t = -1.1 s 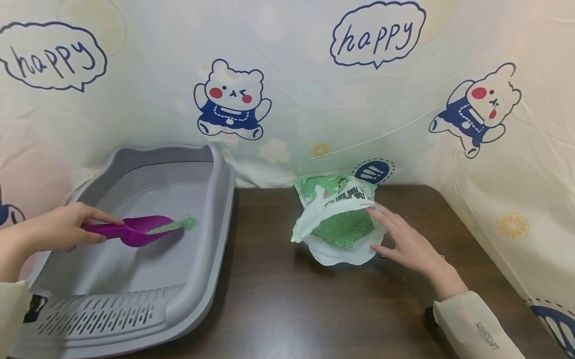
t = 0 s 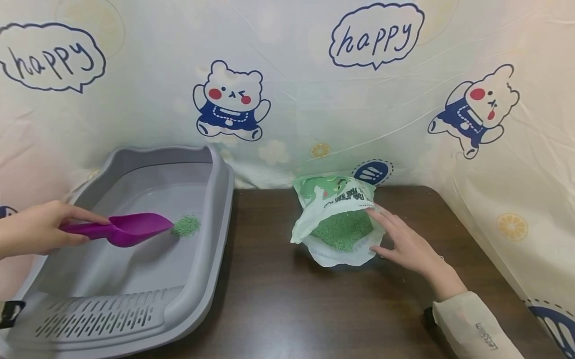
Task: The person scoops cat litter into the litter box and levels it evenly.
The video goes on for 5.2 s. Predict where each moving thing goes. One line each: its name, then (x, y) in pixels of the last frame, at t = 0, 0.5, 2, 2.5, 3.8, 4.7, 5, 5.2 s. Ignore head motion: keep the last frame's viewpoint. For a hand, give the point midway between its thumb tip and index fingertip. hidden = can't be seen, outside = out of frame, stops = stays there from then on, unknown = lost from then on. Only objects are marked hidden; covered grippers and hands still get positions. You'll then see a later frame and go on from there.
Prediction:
purple plastic litter scoop: (128, 230) (128, 214) (196, 190) (242, 201) (324, 244) (319, 239) stops
left hand: (87, 233) (85, 224) (150, 204) (198, 218) (288, 252) (290, 248) stops

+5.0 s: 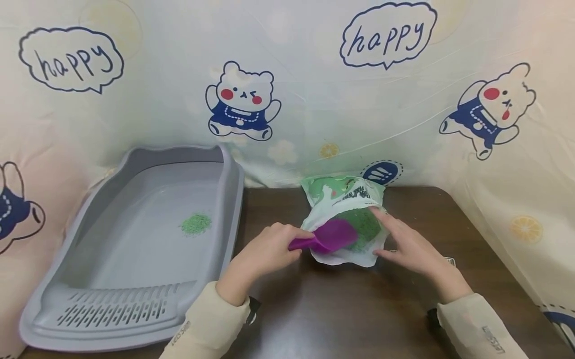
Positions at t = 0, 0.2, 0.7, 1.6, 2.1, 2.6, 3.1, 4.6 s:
purple plastic litter scoop: (327, 237) (326, 237) (324, 237) (330, 231) (333, 228) (336, 225) (340, 223) (340, 229)
left hand: (298, 245) (298, 243) (297, 242) (306, 237) (313, 233) (318, 230) (324, 226) (315, 242)

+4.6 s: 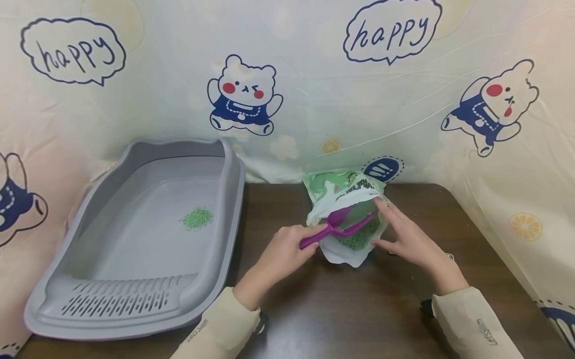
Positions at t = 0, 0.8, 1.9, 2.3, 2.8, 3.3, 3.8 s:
purple plastic litter scoop: (341, 223) (338, 231) (323, 229) (313, 221) (291, 206) (253, 193) (208, 190)
left hand: (316, 237) (307, 246) (283, 245) (273, 239) (249, 227) (211, 218) (162, 219)

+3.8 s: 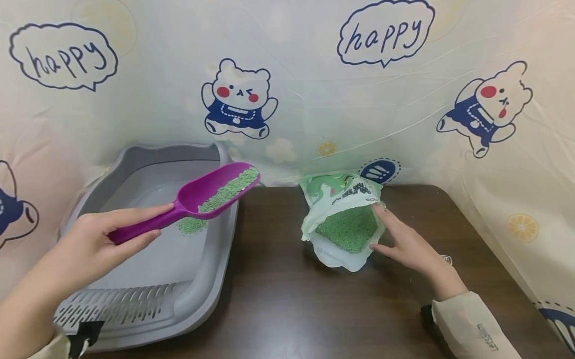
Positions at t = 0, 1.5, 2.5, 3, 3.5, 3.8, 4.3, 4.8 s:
purple plastic litter scoop: (201, 196) (147, 209) (146, 236) (146, 244) (144, 246) (145, 244) (138, 242) (133, 228)
left hand: (155, 226) (108, 228) (103, 250) (104, 254) (105, 251) (105, 248) (98, 248) (93, 240)

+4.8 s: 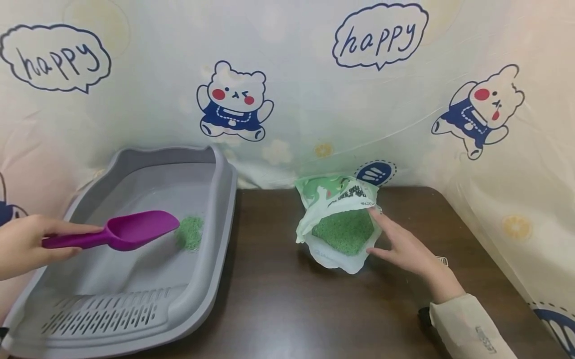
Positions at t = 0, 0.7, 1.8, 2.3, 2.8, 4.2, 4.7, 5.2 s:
purple plastic litter scoop: (127, 232) (135, 201) (213, 211) (250, 219) (281, 231) (319, 247) (326, 248) (325, 247)
left hand: (85, 245) (92, 213) (161, 238) (203, 239) (241, 248) (286, 253) (298, 253) (302, 253)

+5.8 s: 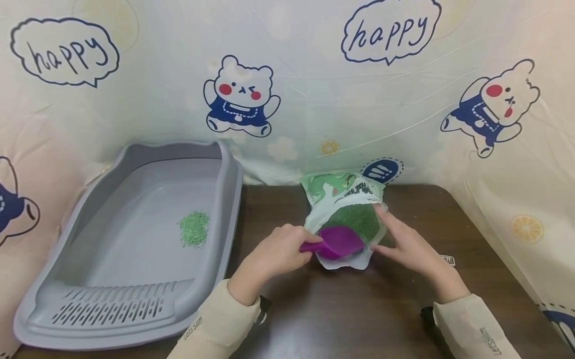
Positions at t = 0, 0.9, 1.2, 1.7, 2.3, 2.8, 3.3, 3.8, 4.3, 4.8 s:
purple plastic litter scoop: (332, 243) (336, 238) (336, 236) (339, 231) (343, 226) (340, 226) (337, 228) (336, 232) (337, 237) (338, 239)
left hand: (308, 248) (312, 242) (315, 238) (320, 234) (324, 230) (320, 234) (313, 239) (311, 245) (307, 252) (302, 257)

